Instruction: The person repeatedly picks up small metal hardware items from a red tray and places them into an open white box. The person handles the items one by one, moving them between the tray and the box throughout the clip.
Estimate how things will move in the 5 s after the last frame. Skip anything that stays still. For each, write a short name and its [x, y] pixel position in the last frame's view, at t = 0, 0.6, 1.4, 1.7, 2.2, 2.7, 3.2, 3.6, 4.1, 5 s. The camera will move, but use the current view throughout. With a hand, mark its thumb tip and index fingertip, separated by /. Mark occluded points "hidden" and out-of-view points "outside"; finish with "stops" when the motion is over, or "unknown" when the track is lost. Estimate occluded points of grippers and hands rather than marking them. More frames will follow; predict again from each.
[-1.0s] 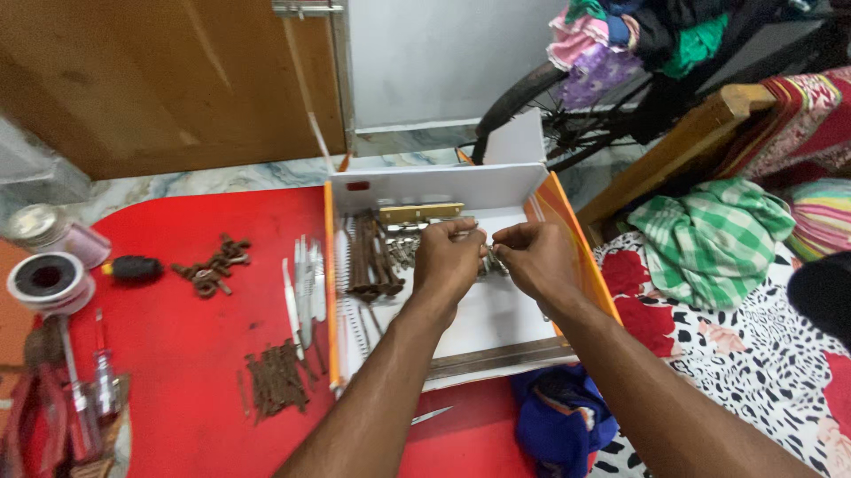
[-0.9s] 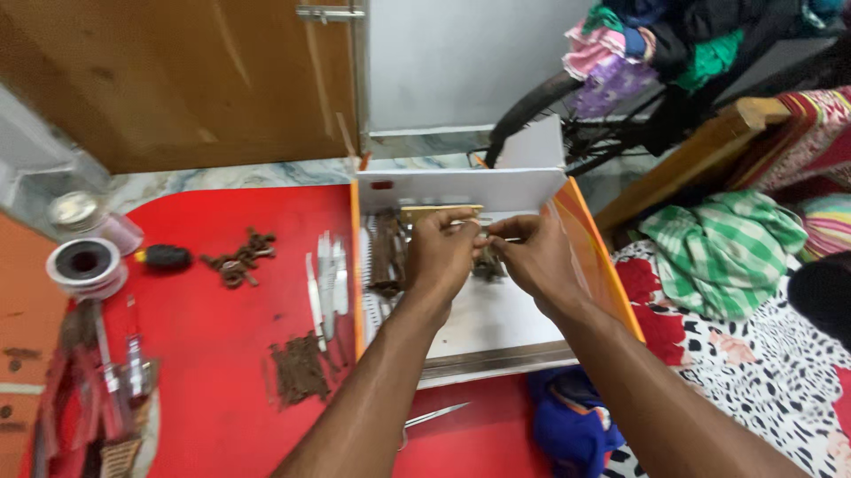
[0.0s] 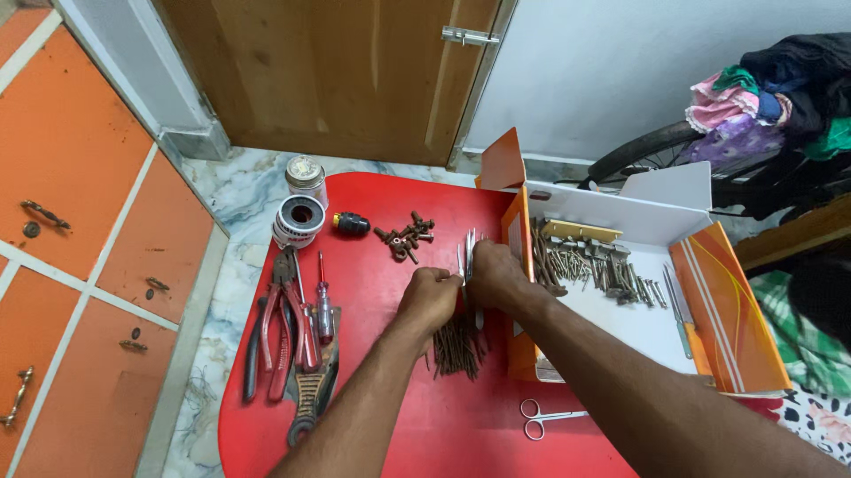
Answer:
flat silver tweezers: [469, 263] [566, 237] [649, 298] [661, 293] [678, 293] stops
pointed steel tweezers: [474, 273] [474, 273] [474, 273] [474, 273] [474, 273] [474, 273] [474, 273] [474, 273] [462, 266] [668, 280]
left hand: [459, 279]/[462, 287] [557, 246]/[554, 235] [593, 286]/[599, 276] [615, 301]/[612, 292] [664, 296]/[657, 291] [671, 289]/[663, 278] [480, 236]/[481, 229] [448, 252]/[454, 271] [450, 239]/[465, 269] [667, 261]/[683, 274]
right hand: [469, 285]/[486, 267] [571, 236]/[562, 216] [675, 302]/[661, 301] [670, 295]/[662, 291] [685, 285]/[681, 275] [692, 296]/[686, 278] [510, 264]/[502, 256] [463, 281]/[483, 246] [463, 275]/[477, 264] [676, 280]/[678, 266]

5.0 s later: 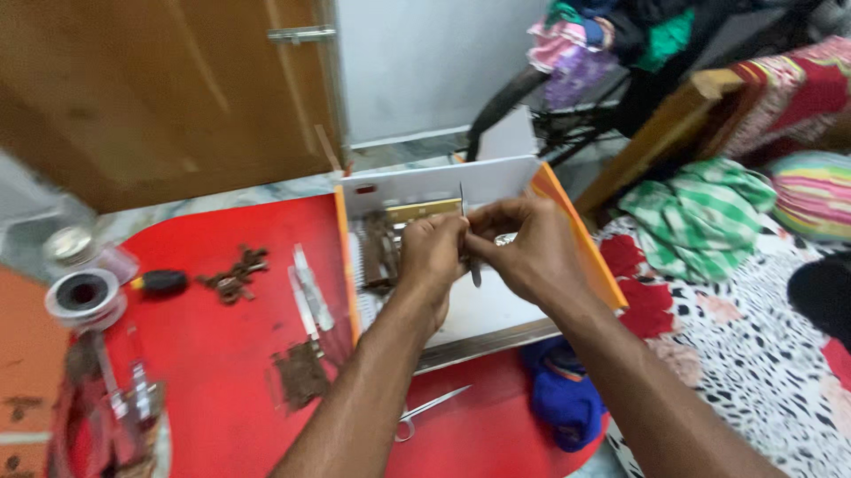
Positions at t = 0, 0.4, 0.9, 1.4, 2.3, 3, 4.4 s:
pointed steel tweezers: [468, 239] [481, 239] [495, 239] [507, 238] [507, 238] [507, 238] hidden
slim steel tweezers: [314, 288] [314, 288] [314, 288] [314, 288] [301, 278] [303, 286] [525, 250]
left hand: [462, 222]/[479, 229] [541, 230]/[541, 248] [526, 221]/[533, 233] [392, 202]/[406, 202] [292, 265]/[311, 296] [289, 261]/[303, 291] [519, 228]/[518, 251]
right hand: [469, 239]/[471, 224] [529, 242]/[530, 232] [518, 242]/[520, 226] [401, 225]/[402, 212] [323, 298]/[332, 277] [311, 269]/[315, 248] [524, 239]/[520, 231]

